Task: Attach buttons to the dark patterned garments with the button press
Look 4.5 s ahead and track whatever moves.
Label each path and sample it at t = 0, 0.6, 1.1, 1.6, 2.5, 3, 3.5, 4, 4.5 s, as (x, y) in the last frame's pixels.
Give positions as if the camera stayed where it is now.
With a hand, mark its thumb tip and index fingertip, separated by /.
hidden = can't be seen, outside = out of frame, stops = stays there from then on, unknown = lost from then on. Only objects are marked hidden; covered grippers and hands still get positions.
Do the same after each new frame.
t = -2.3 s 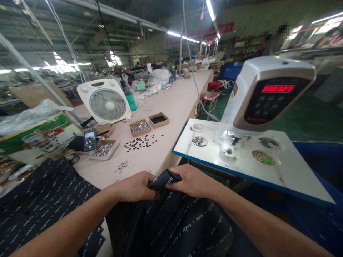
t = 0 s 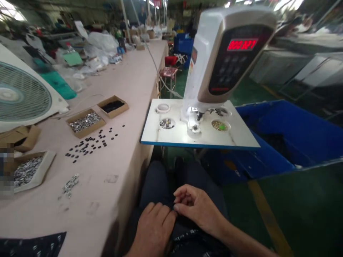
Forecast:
dark patterned garment: (185, 239) (185, 247) (180, 250) (180, 251) (175, 239) (172, 251) (174, 255) outside outside
small black button: (137, 170) (175, 213) (173, 217) (172, 219) hidden hidden hidden hidden hidden
left hand: (171, 220)/(175, 215) (168, 231)/(174, 223) (164, 235)/(170, 232) (164, 234)/(170, 232) (157, 231)/(165, 228) (160, 220)/(161, 219) (161, 221)/(163, 226) (168, 229)/(165, 223) (166, 233)/(165, 220)
right hand: (176, 206)/(175, 197) (178, 214)/(172, 203) (176, 217)/(170, 203) (176, 219)/(168, 206) (176, 256)/(165, 214) (173, 232)/(160, 204) (178, 225)/(163, 208) (177, 222)/(161, 210) (176, 221)/(162, 210)

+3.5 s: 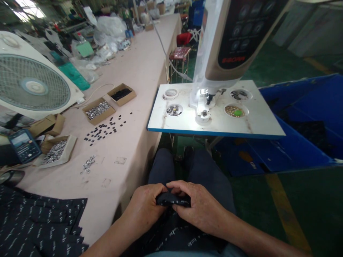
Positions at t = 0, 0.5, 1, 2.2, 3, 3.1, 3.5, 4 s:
dark patterned garment: (173, 228) (175, 230) (174, 230) (175, 240) (172, 241) (172, 241) (172, 243) (170, 245)
small black button: hidden hidden hidden hidden hidden hidden (173, 214) (169, 222)
left hand: (164, 200)/(165, 204) (169, 207)/(166, 202) (166, 209)/(167, 199) (157, 224)/(167, 224) (153, 223)/(164, 227) (153, 223)/(165, 227) (153, 227)/(162, 230) (152, 236)/(163, 228)
right hand: (179, 204)/(165, 188) (178, 202)/(163, 190) (176, 201)/(163, 190) (177, 216)/(168, 206) (175, 216)/(161, 208) (175, 217)/(160, 207) (180, 215)/(165, 196) (177, 220)/(161, 202)

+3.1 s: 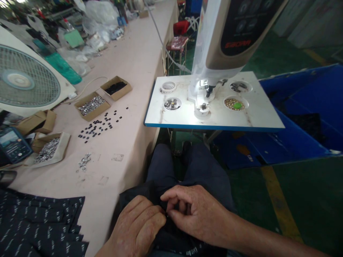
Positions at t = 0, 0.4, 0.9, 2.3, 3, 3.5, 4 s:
dark patterned garment: (173, 237) (173, 239) (171, 240) (167, 232) (168, 236) (177, 234) (181, 231)
small black button: hidden (173, 210) (169, 218) hidden hidden hidden hidden
left hand: (153, 220)/(165, 223) (153, 224)/(162, 226) (152, 233)/(163, 224) (152, 220)/(160, 223) (161, 217)/(163, 221) (168, 218)/(161, 218) (171, 215)/(162, 212)
right hand: (175, 213)/(160, 203) (180, 211)/(164, 192) (177, 215)/(161, 199) (172, 256)/(156, 204) (174, 221)/(155, 204) (172, 211)/(156, 199) (173, 207)/(158, 189)

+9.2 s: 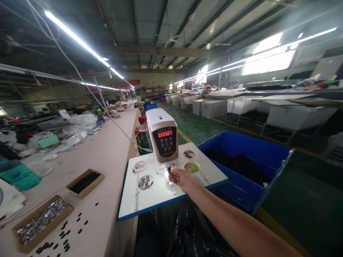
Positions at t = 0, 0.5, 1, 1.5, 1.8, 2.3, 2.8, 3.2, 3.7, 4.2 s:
dark patterned garment: hidden hidden (190, 256) (190, 237) (185, 222) (181, 207) (182, 205) (181, 205) (181, 209) (181, 208)
right hand: (172, 169)/(172, 171) (172, 168)/(173, 171) (179, 256)/(164, 226) (183, 215)/(185, 215) (176, 194)/(182, 197) (171, 177)/(176, 180) (170, 175)/(171, 177) (170, 174)/(170, 175) (171, 173)/(170, 176) (173, 172)/(172, 171)

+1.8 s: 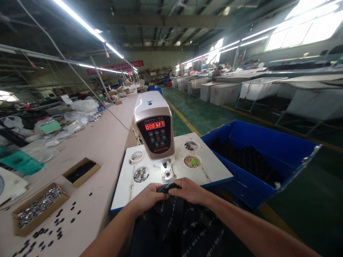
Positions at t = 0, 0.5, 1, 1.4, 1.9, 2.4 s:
dark patterned garment: (177, 225) (176, 206) stops
left hand: (170, 198)/(171, 197) (168, 175)/(168, 176) (167, 172)/(167, 173) (167, 172)/(166, 173) (163, 172)/(163, 171) (162, 172)/(163, 171)
right hand: (170, 192)/(177, 196) (167, 171)/(173, 174) (167, 169)/(168, 170) (167, 168)/(167, 168) (168, 167)/(168, 169) (171, 166)/(170, 163)

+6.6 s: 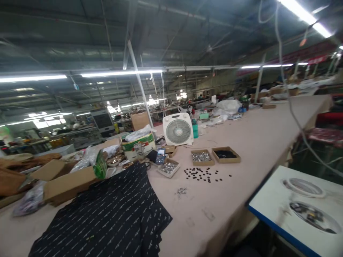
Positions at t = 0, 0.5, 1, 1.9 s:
dark patterned garment: (107, 218) (104, 228) (139, 245) outside
left hand: outside/(216, 247) (115, 222)/(116, 219) (178, 253)/outside (264, 249)/(261, 252)

